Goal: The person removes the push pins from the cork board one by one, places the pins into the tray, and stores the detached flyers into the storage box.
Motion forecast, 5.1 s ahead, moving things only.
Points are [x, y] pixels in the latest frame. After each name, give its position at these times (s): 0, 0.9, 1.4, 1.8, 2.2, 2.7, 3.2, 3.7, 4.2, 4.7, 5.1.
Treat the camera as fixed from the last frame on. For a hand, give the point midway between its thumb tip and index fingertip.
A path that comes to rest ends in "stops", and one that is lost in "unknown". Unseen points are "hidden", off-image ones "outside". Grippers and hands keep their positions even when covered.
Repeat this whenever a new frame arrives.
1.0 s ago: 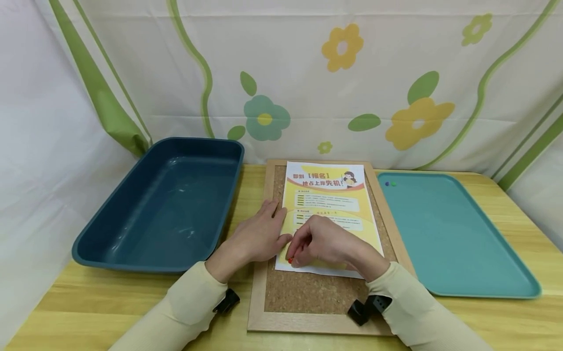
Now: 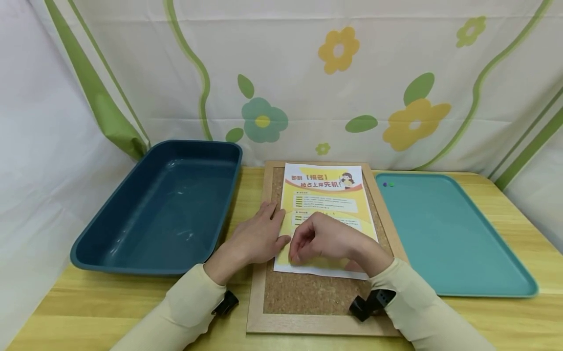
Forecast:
red push pin: [296, 250] [306, 227] [318, 216] [323, 212] [328, 209] [332, 204] [341, 198] [348, 192] [358, 187] [364, 185] [369, 182]
right hand: [294, 262] [308, 230] [319, 219] [325, 216] [328, 212] [333, 207] [340, 201] [349, 194] [360, 187] [366, 185] [371, 182]

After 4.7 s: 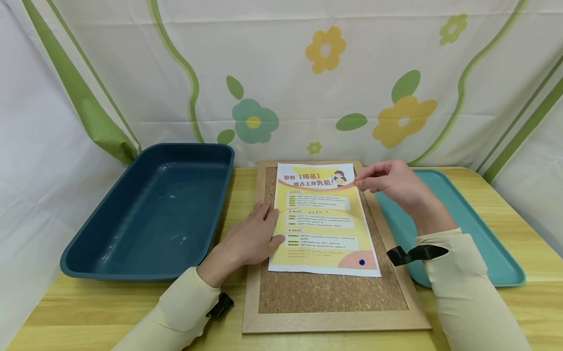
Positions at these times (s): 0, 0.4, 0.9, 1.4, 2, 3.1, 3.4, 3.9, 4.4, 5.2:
red push pin: [355, 182] [360, 180] [365, 178] [370, 174] [376, 173] [386, 181] [387, 183] [385, 186] stops
right hand: [357, 182] [362, 179] [367, 177] [370, 174] [376, 171] [386, 178] [386, 180] [384, 185] [384, 188] [383, 189]

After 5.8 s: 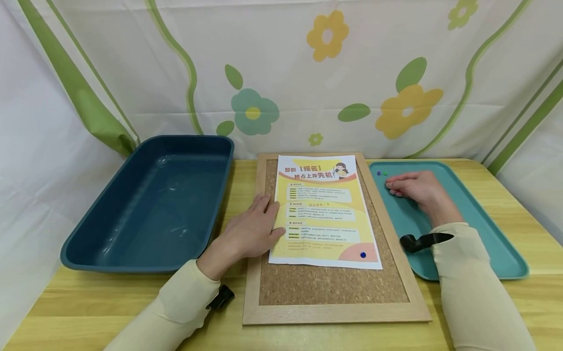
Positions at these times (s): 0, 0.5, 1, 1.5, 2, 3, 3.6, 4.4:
right hand: [388, 183] [389, 182] [387, 182] [390, 180] [386, 181] [373, 173] [372, 188] [362, 231]

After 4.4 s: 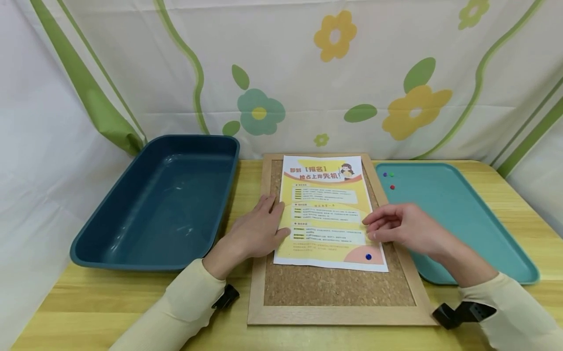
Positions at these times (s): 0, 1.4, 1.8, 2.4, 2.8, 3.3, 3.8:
right hand: [368, 232] [369, 261] [371, 262] [372, 261] [372, 262] [373, 262] [372, 254]

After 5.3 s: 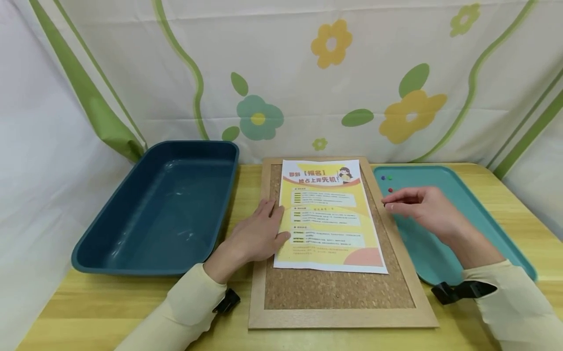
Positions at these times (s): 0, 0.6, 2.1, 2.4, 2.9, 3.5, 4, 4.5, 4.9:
blue push pin: [384, 204] [389, 191] [397, 190] stops
right hand: [386, 203] [389, 189] [399, 189] stops

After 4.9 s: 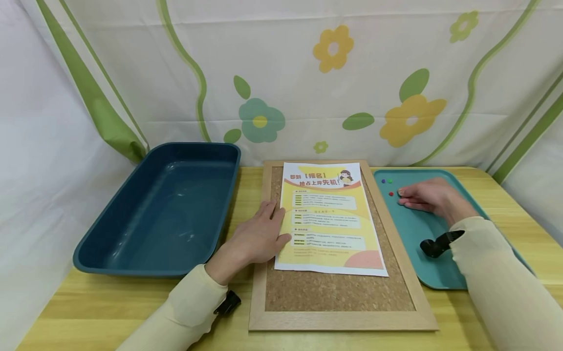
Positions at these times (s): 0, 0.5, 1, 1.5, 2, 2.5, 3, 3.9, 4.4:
yellow printed flyer: [326, 214] [326, 214] [326, 214] [326, 214] [326, 214] [326, 214] [326, 214] [328, 211] [329, 201]
right hand: [402, 192] [401, 192] [405, 190] [402, 189] [400, 190] [380, 178] [363, 166] [364, 177] [367, 172]

